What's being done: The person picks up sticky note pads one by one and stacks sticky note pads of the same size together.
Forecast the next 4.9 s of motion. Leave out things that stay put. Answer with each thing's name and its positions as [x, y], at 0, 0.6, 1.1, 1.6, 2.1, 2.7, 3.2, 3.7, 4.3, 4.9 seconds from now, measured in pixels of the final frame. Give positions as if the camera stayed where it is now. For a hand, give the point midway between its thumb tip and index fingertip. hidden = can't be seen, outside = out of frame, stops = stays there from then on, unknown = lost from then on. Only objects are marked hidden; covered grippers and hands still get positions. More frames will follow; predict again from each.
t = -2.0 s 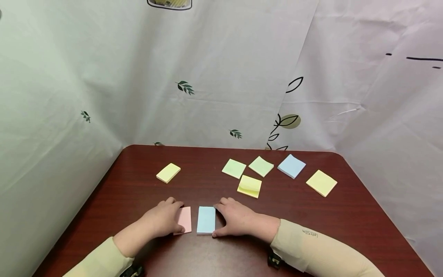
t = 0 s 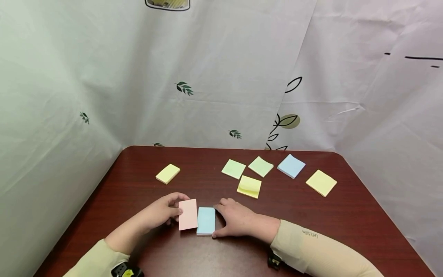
pink rectangular sticky note pad: [188, 215] [200, 218] [201, 219] [204, 219] stops
left hand: [182, 208] [195, 213] [196, 214] [198, 215] [200, 215] [200, 216] [200, 216] [200, 216] [197, 212] [179, 194]

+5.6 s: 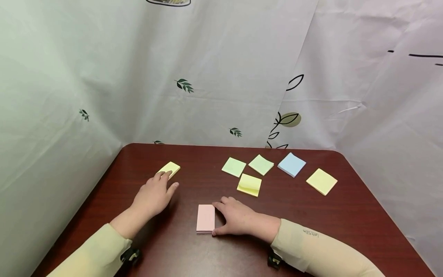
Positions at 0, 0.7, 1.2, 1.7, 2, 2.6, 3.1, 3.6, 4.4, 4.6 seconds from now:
yellow rectangular sticky note pad: [170, 170] [170, 170] [170, 170] [170, 170] [170, 170] [171, 170] [169, 170] [170, 177] [174, 200] [175, 205]
left hand: [169, 179] [163, 164] [162, 166] [163, 167] [162, 166] [164, 165] [162, 167] [164, 172] [168, 196] [170, 202]

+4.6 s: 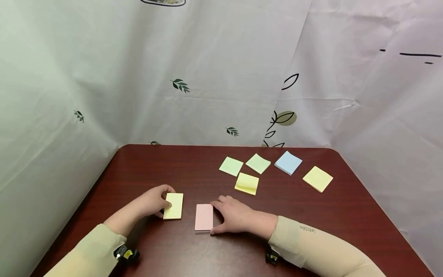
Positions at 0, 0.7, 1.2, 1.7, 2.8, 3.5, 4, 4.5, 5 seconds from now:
yellow rectangular sticky note pad: [173, 205] [175, 216] [175, 216] [176, 216] [175, 216] [173, 209] [187, 210] [193, 216] [195, 216]
left hand: [168, 203] [168, 213] [168, 213] [170, 214] [169, 211] [166, 204] [181, 203] [189, 209] [189, 209]

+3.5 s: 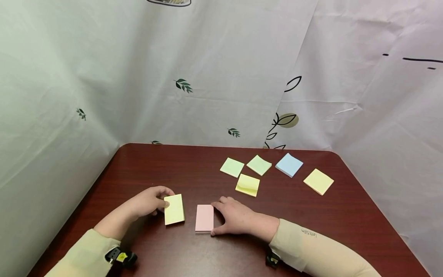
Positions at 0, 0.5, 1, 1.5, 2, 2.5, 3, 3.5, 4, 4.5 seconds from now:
yellow rectangular sticky note pad: [174, 209] [188, 211] [194, 216] [195, 217] [196, 217] [198, 217] [201, 216] [203, 217] stops
left hand: [167, 204] [182, 204] [190, 209] [190, 209] [190, 210] [192, 211] [195, 211] [197, 211] [198, 212] [197, 203]

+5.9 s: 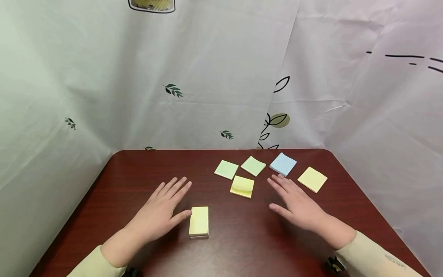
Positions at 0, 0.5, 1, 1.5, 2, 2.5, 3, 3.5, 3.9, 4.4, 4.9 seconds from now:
yellow square sticky note pad with curled top sheet: [242, 186] [242, 186] [242, 186] [242, 187] [242, 187] [241, 187] [240, 187] [240, 189] [240, 195] [238, 206] [236, 215]
right hand: [267, 194] [267, 195] [257, 186] [246, 184] [245, 189] [244, 190] [244, 184] [244, 184] [243, 191] [241, 201] [239, 210]

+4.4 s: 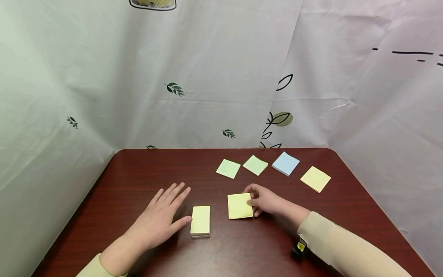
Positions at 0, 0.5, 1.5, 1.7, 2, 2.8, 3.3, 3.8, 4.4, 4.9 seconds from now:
yellow square sticky note pad with curled top sheet: [240, 205] [237, 215] stops
right hand: [242, 200] [240, 210] [241, 211] [241, 210] [241, 210] [258, 195] [268, 193] [268, 196] stops

